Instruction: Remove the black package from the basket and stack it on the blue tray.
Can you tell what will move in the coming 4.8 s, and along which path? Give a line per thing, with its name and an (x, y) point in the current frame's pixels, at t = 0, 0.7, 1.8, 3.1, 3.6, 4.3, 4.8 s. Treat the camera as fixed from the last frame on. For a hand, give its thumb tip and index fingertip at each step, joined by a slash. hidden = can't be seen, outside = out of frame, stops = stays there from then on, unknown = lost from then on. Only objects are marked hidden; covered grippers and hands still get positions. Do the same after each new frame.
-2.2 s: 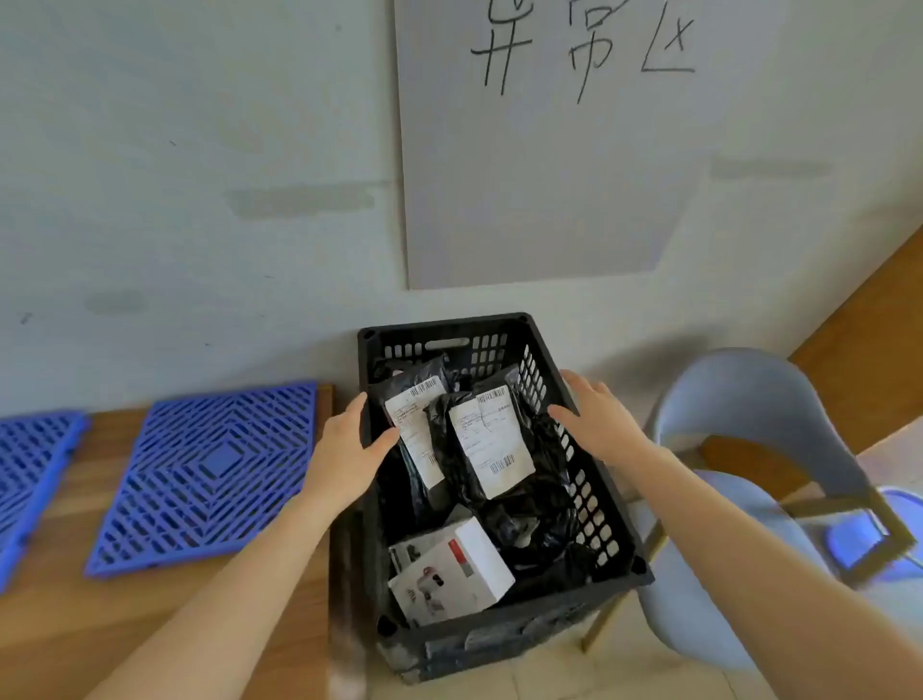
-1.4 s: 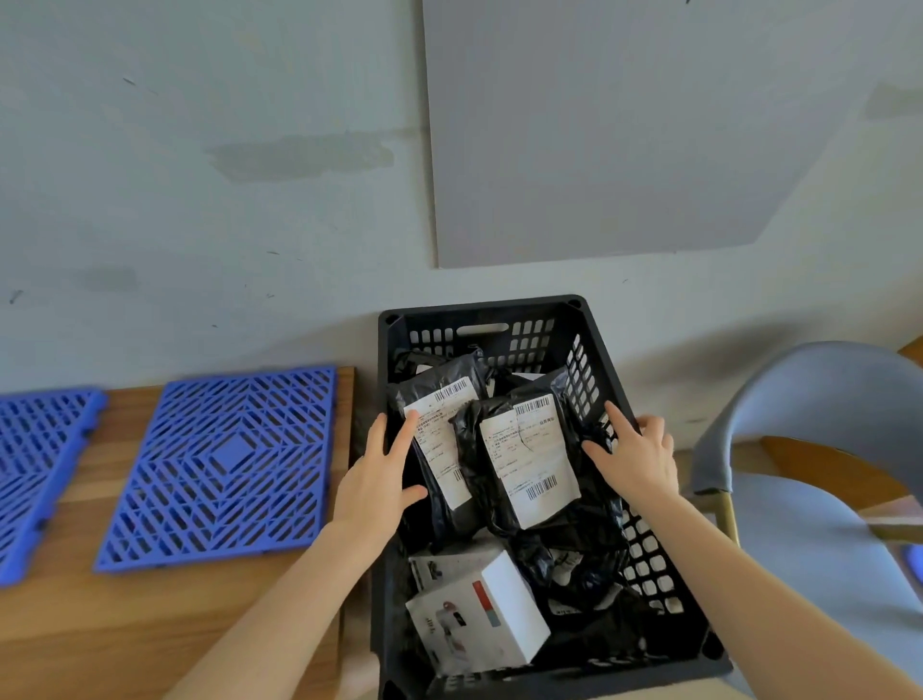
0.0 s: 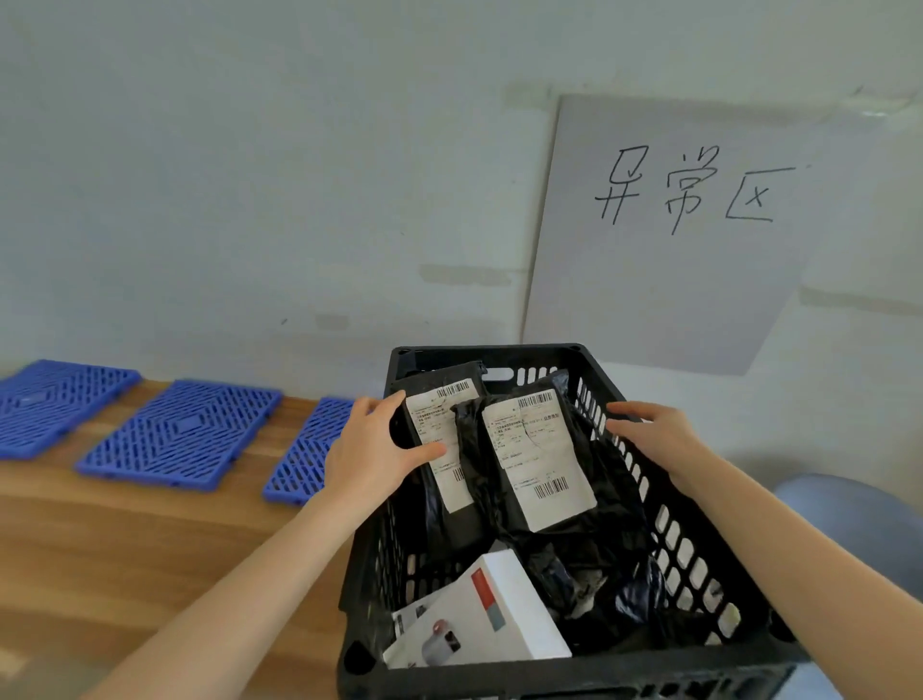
black plastic basket: (545, 534) (265, 526) (169, 523) (232, 444) stops
black package with cracked label: (537, 465) (537, 465) (537, 465) (150, 478) outside outside outside
left hand: (448, 442)/(401, 385) outside (40, 519)/outside (29, 492)/(19, 430) outside outside outside
right hand: (606, 426)/(603, 408) (238, 407)/(255, 387) (123, 379)/(135, 383) (69, 476)/(91, 413) outside outside outside

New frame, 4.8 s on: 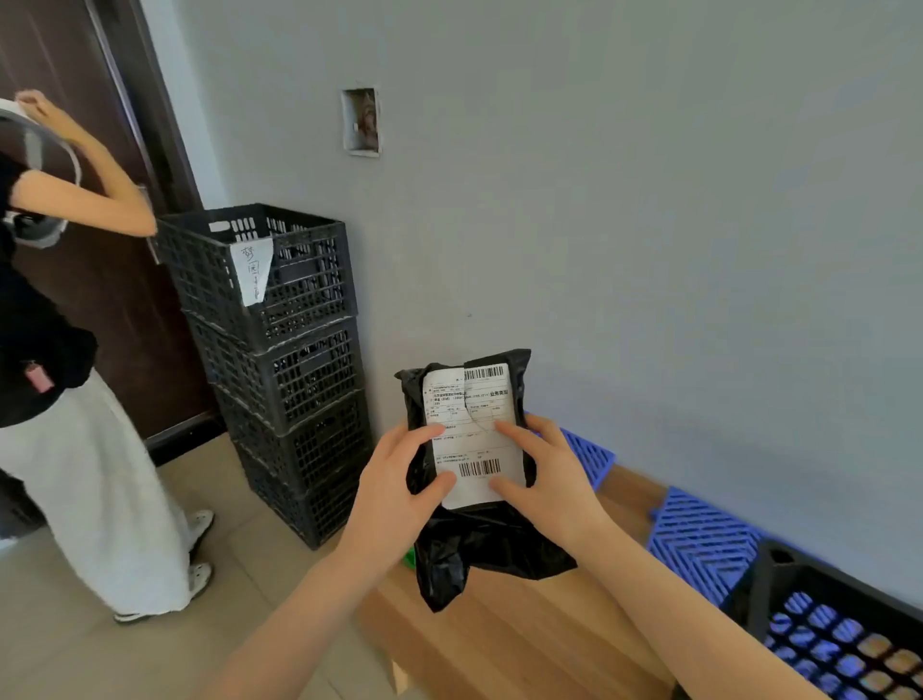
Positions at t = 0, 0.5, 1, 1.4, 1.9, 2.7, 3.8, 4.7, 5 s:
black package with cracked label: (476, 465) (495, 422) (498, 442) (506, 449) (515, 442) (504, 412) (518, 438) stops
left hand: (453, 473)/(447, 428) (485, 427)/(483, 390) (485, 436)/(492, 414) (493, 444)/(501, 424) (502, 435)/(511, 416) (516, 416)/(521, 413) outside outside outside
right hand: (492, 474)/(500, 416) (496, 434)/(518, 397) (496, 447)/(522, 425) (505, 448)/(527, 431) (514, 438)/(536, 424) (535, 423)/(553, 414) outside outside outside

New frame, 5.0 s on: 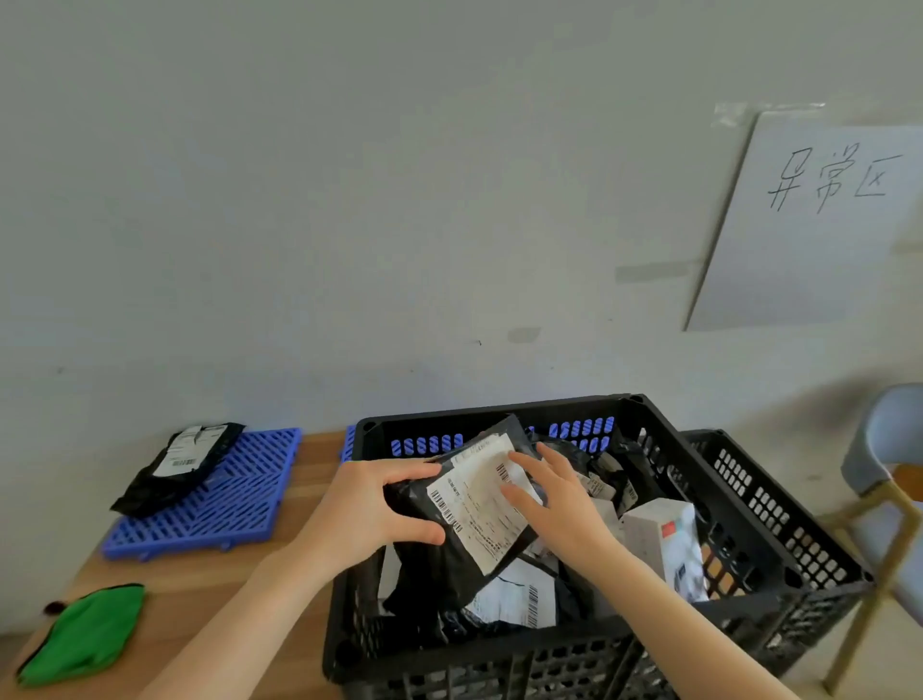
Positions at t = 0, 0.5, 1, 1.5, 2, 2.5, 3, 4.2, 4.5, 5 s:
flat matte black package: (476, 505) (374, 415) (165, 426) (93, 420) (128, 440) (174, 464) (180, 458) (176, 446) stops
left hand: (443, 538)/(439, 462) (326, 462)/(303, 401) (89, 485)/(61, 419) (38, 465)/(8, 413) (80, 467)/(67, 430) (128, 485)/(133, 452) (130, 483)/(138, 447) (170, 443)/(175, 417) (261, 432)/(266, 404) (414, 424)/(424, 398)
right hand: (500, 483)/(506, 448) (366, 429)/(389, 387) (114, 454)/(135, 401) (47, 439)/(62, 390) (90, 449)/(105, 409) (142, 475)/(147, 442) (145, 471)/(155, 433) (209, 419)/(209, 401) (280, 408)/(279, 384) (439, 422)/(441, 396)

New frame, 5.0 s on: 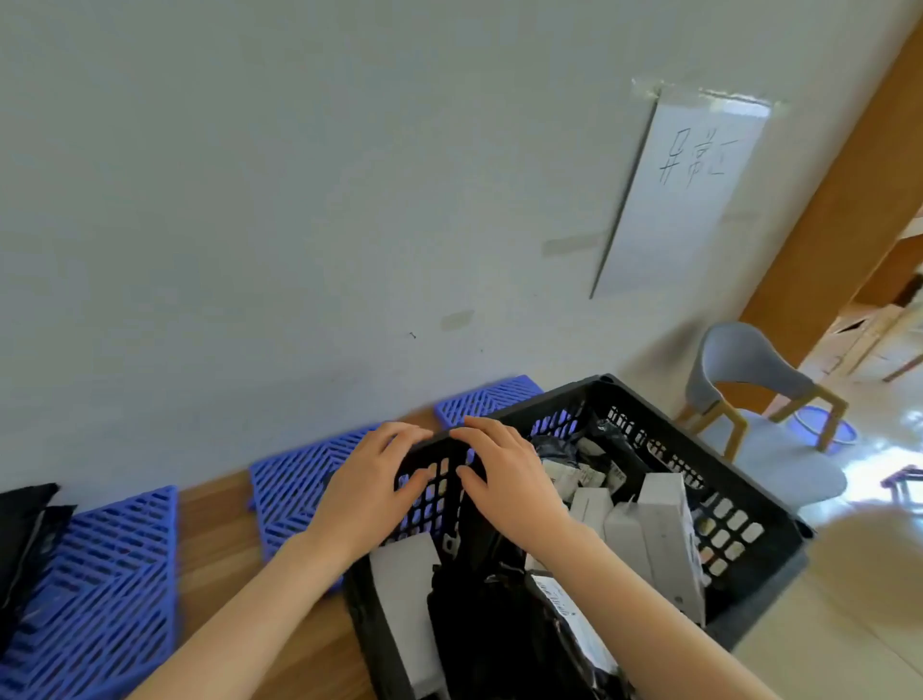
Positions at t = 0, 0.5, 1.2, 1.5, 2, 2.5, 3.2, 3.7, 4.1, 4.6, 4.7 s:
black package with peeling label: (527, 516) (565, 507) (586, 508) (540, 509) (277, 599) outside outside outside outside outside outside
left hand: (425, 470)/(428, 433) (528, 513)/(514, 459) (509, 532)/(492, 465) (440, 540)/(411, 468) (186, 611)/(94, 545) outside outside outside outside outside outside
right hand: (461, 461)/(451, 426) (530, 511)/(514, 449) (526, 475)/(508, 452) (478, 454)/(462, 433) (244, 442)/(222, 419) outside outside outside outside outside outside

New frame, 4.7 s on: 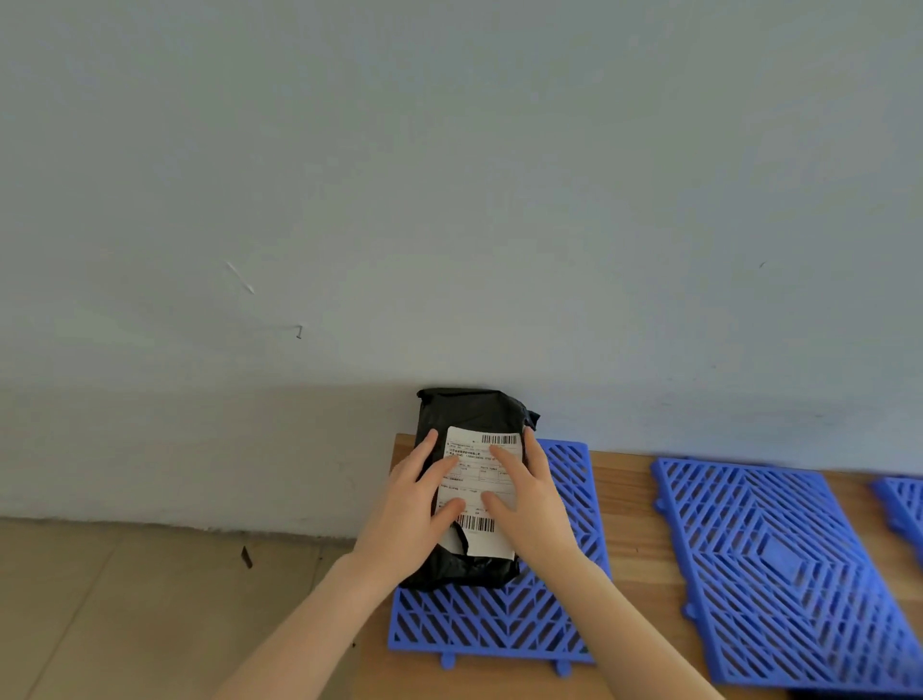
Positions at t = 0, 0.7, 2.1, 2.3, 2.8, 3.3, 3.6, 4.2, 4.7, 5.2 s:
black package with peeling label: (472, 488) (470, 484) (460, 469) stops
black package with torn, layered labels: outside outside outside outside outside outside outside outside outside (608, 506)
left hand: (463, 497)/(455, 447) (452, 552)/(450, 490) outside outside outside outside outside unknown
right hand: (485, 490)/(491, 441) (488, 543)/(493, 489) outside outside outside outside outside unknown

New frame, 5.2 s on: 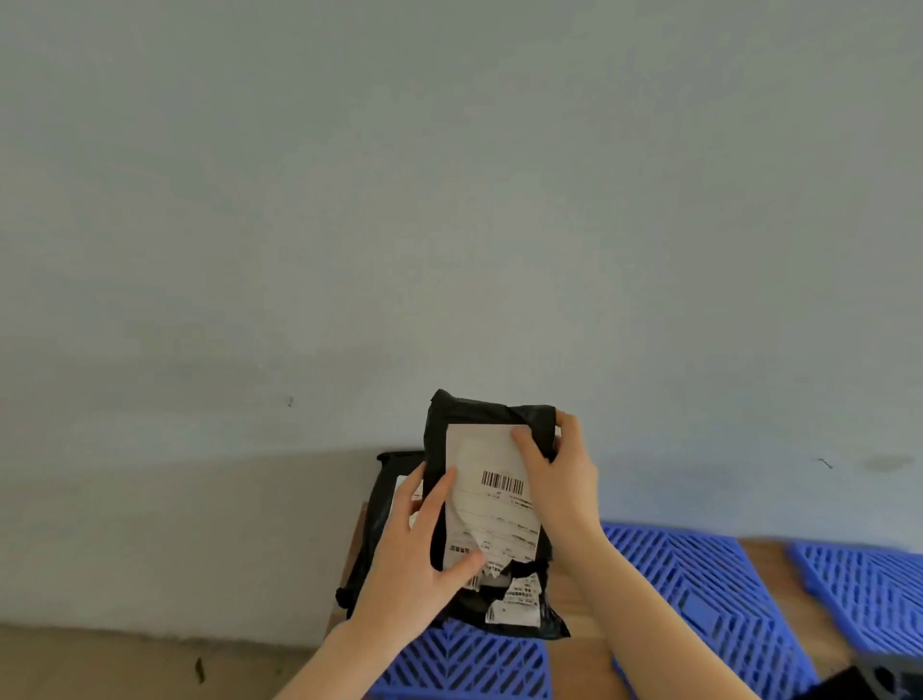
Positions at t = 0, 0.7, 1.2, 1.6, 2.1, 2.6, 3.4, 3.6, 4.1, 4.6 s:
black package with torn, layered labels: (490, 512) (419, 533) (410, 521) (408, 516) (411, 511) (435, 491) stops
crumpled glossy black package: hidden hidden hidden hidden hidden hidden outside outside outside (797, 623)
left hand: (490, 556)/(453, 468) (413, 546)/(390, 480) (400, 542)/(388, 488) (386, 559)/(385, 497) (397, 532)/(395, 480) (542, 578)/(546, 553) outside outside outside (870, 636)/(901, 621)
right hand: (520, 425)/(535, 415) (439, 501)/(463, 447) (417, 530)/(433, 476) (406, 542)/(430, 492) (412, 520)/(431, 475) (583, 586)/(572, 570) outside outside outside outside

